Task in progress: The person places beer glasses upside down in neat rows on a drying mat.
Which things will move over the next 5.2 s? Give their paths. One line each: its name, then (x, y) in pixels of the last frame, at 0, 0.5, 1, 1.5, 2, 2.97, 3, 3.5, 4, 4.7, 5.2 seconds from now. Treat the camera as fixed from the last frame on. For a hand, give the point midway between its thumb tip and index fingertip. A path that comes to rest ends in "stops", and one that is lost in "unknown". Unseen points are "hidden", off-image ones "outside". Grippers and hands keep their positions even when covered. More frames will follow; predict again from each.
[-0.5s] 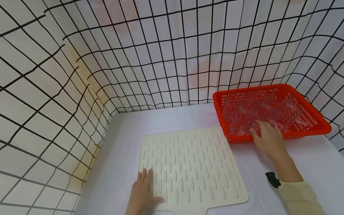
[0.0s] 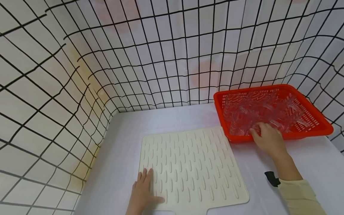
clear handled beer glass: (241, 121) (241, 121) (242, 121) (244, 120) (244, 118) (243, 116) (243, 116) (238, 117) (229, 119) (217, 124) (207, 129)
right hand: (255, 129) (254, 129) (256, 126) (258, 124) (258, 122) (261, 118) (261, 118) (255, 120) (247, 122) (236, 127) (227, 131)

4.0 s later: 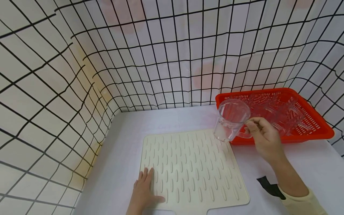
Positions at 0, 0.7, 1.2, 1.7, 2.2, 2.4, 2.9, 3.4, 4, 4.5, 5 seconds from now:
clear handled beer glass: (232, 120) (219, 124) (210, 129) (202, 134) (194, 137) (192, 138) (188, 139) (188, 139) (189, 140) (189, 142) (184, 150)
right hand: (249, 124) (238, 128) (229, 132) (220, 135) (213, 137) (211, 137) (206, 137) (205, 137) (206, 138) (206, 141) (204, 150)

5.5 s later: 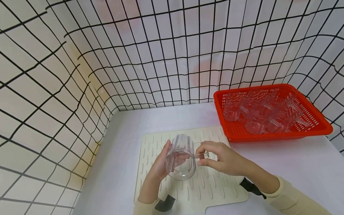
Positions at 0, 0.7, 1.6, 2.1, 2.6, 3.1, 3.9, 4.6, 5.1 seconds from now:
clear handled beer glass: (181, 157) (182, 162) (183, 166) (182, 165) (184, 163) (187, 169) (187, 167) (186, 164) (183, 162)
left hand: (179, 142) (180, 142) (183, 145) (182, 145) (181, 145) (185, 151) (187, 158) (186, 160) (183, 153)
right hand: (200, 161) (200, 168) (201, 175) (200, 170) (205, 150) (206, 144) (203, 149) (204, 158) (200, 156)

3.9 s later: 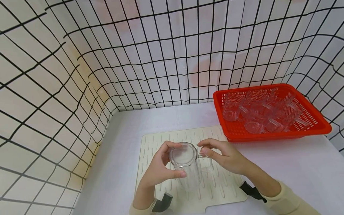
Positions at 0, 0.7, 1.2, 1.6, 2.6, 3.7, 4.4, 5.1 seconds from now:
clear handled beer glass: (187, 167) (185, 164) (183, 162) (180, 156) (163, 141) (156, 134) stops
left hand: (186, 158) (186, 159) (183, 153) (179, 150) (161, 137) (155, 130) (152, 129) (148, 132)
right hand: (203, 149) (203, 157) (200, 156) (196, 151) (176, 137) (167, 131) (166, 129) (171, 124)

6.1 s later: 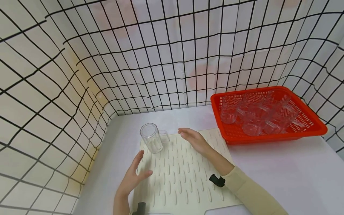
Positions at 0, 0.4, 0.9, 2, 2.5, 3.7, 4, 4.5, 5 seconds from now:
left hand: (150, 159) (155, 169) (157, 179) (160, 184) stops
right hand: (182, 132) (193, 135) (223, 129) (274, 116) (274, 118) (267, 125) (265, 125) (266, 122) (268, 119)

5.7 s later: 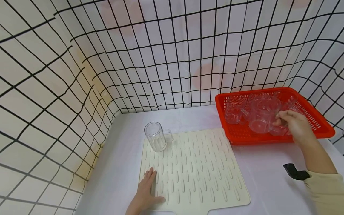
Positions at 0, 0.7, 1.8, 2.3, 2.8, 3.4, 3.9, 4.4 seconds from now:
clear handled beer glass: (263, 115) (259, 112) (234, 121) (220, 125) (209, 131) (198, 138) (193, 140) (190, 143)
right hand: (277, 114) (276, 113) (251, 122) (238, 126) (227, 131) (216, 137) (211, 140) (207, 142)

